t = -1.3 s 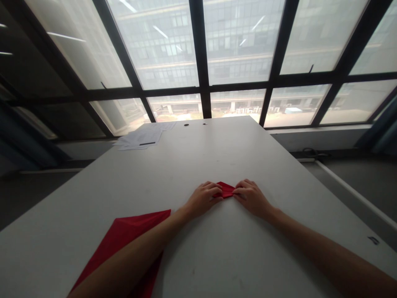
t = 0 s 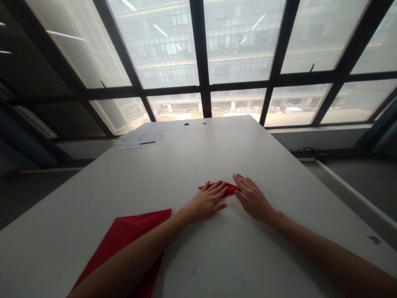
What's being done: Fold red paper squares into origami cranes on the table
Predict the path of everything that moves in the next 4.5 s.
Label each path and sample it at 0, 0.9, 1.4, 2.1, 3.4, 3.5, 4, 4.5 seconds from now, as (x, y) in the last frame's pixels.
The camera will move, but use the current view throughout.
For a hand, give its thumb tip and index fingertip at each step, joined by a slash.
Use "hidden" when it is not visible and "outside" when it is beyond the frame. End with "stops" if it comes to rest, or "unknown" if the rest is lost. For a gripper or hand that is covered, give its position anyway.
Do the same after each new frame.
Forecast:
red folded paper crane: (224, 189) (224, 188) (224, 188) (224, 186) (230, 195) (230, 195) (230, 195) (229, 190)
left hand: (227, 205)/(231, 187) (225, 205)/(228, 185) (223, 200)/(226, 190) (222, 198)/(227, 189) (227, 211)/(235, 204) (227, 211)/(235, 204) (226, 209)/(234, 203) (227, 210)/(235, 198)
right hand: (235, 192)/(231, 177) (227, 205)/(229, 186) (228, 205)/(229, 187) (229, 199)/(224, 197) (236, 193)/(233, 188) (236, 192)/(232, 190) stops

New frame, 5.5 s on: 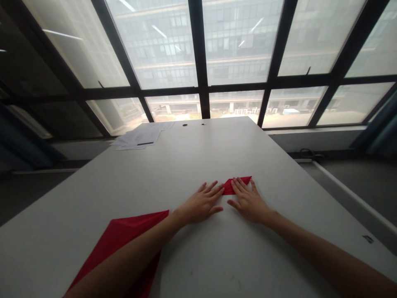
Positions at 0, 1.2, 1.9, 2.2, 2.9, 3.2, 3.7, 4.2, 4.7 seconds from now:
red folded paper crane: (231, 187) (229, 187) (228, 191) (227, 191) (225, 192) (225, 193) (226, 194) (227, 194) (225, 188)
left hand: (222, 210)/(228, 191) (219, 199)/(225, 194) (220, 201)/(224, 196) (220, 200)/(222, 198) (219, 199)/(222, 198) (220, 199)/(223, 199) (221, 199)/(225, 194) (221, 195)/(224, 196) (216, 188)/(220, 183)
right hand: (227, 200)/(230, 181) (227, 199)/(230, 181) (240, 188)/(232, 186) (237, 192)/(229, 187) (232, 197)/(230, 197) (232, 197)/(226, 188) (229, 200)/(227, 191) (232, 192)/(230, 192) (238, 188)/(232, 184)

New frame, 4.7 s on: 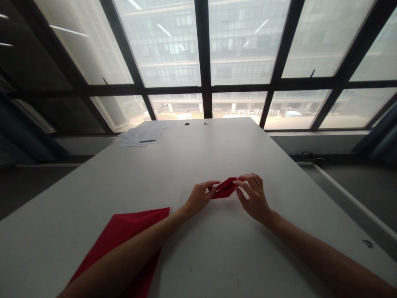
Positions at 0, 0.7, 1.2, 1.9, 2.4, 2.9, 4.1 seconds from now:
left hand: (216, 187)/(221, 183) (224, 204)/(229, 188) (225, 209)/(229, 189) (219, 193)/(225, 191) (218, 193)/(226, 190) (218, 194)/(228, 191) (222, 201)/(231, 192)
right hand: (238, 188)/(233, 184) (229, 199)/(224, 185) (228, 199)/(226, 184) (235, 192)/(229, 189) (232, 196)/(226, 182) (232, 199)/(224, 193) (228, 201)/(226, 181)

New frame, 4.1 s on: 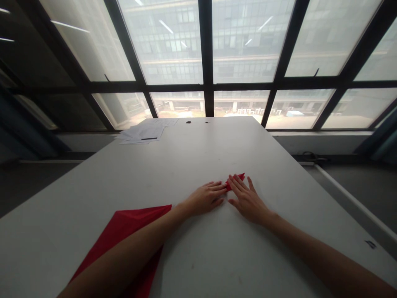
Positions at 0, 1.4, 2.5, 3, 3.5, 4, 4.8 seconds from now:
red folded paper crane: (231, 184) (235, 183) (232, 186) (231, 184) (230, 185) (224, 173) (215, 174)
left hand: (224, 200)/(232, 191) (223, 204)/(230, 192) (225, 203)/(232, 194) (225, 202)/(231, 193) (224, 206)/(232, 196) (220, 188)/(224, 179) (213, 178)/(208, 178)

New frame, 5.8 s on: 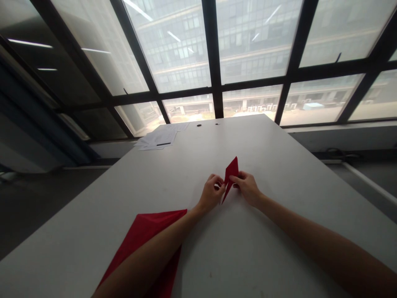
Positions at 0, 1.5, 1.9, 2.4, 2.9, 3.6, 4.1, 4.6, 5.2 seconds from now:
red folded paper crane: (231, 175) (229, 181) (227, 183) (229, 181) (225, 179) (222, 177) (218, 174) (217, 174) (220, 179)
left hand: (225, 184)/(224, 186) (226, 183)/(224, 180) (224, 182)/(217, 172) (228, 184)/(224, 177) (225, 181)/(226, 180) (223, 180)/(223, 178) (221, 177)/(220, 175) (223, 178)/(220, 176) (225, 186)/(224, 187)
right hand: (230, 177)/(231, 176) (229, 183)/(225, 179) (228, 188)/(222, 183) (227, 184)/(224, 182) (229, 178)/(229, 175) (225, 184)/(229, 181) (227, 184)/(227, 183) stops

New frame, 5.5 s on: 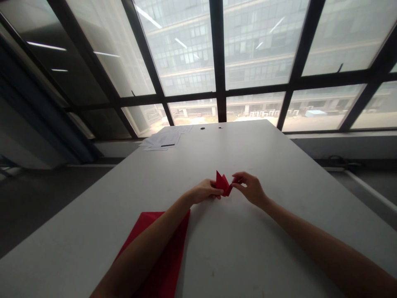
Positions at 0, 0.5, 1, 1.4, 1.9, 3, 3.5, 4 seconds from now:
red folded paper crane: (223, 185) (226, 184) (226, 182) (229, 185) (228, 184) (228, 183) (229, 187) (230, 190)
left hand: (225, 193)/(225, 193) (229, 195)/(230, 192) (230, 192)/(231, 191) (231, 194)/(232, 194) (232, 190)/(231, 194) (229, 184)/(229, 187) (228, 183)/(228, 189) (232, 188)/(232, 192)
right hand: (232, 183)/(233, 177) (233, 180)/(234, 175) (235, 178)/(234, 177) (233, 180)/(232, 182) (234, 180)/(234, 182) (231, 180)/(232, 186) (230, 181)/(233, 188) (234, 179)/(235, 183)

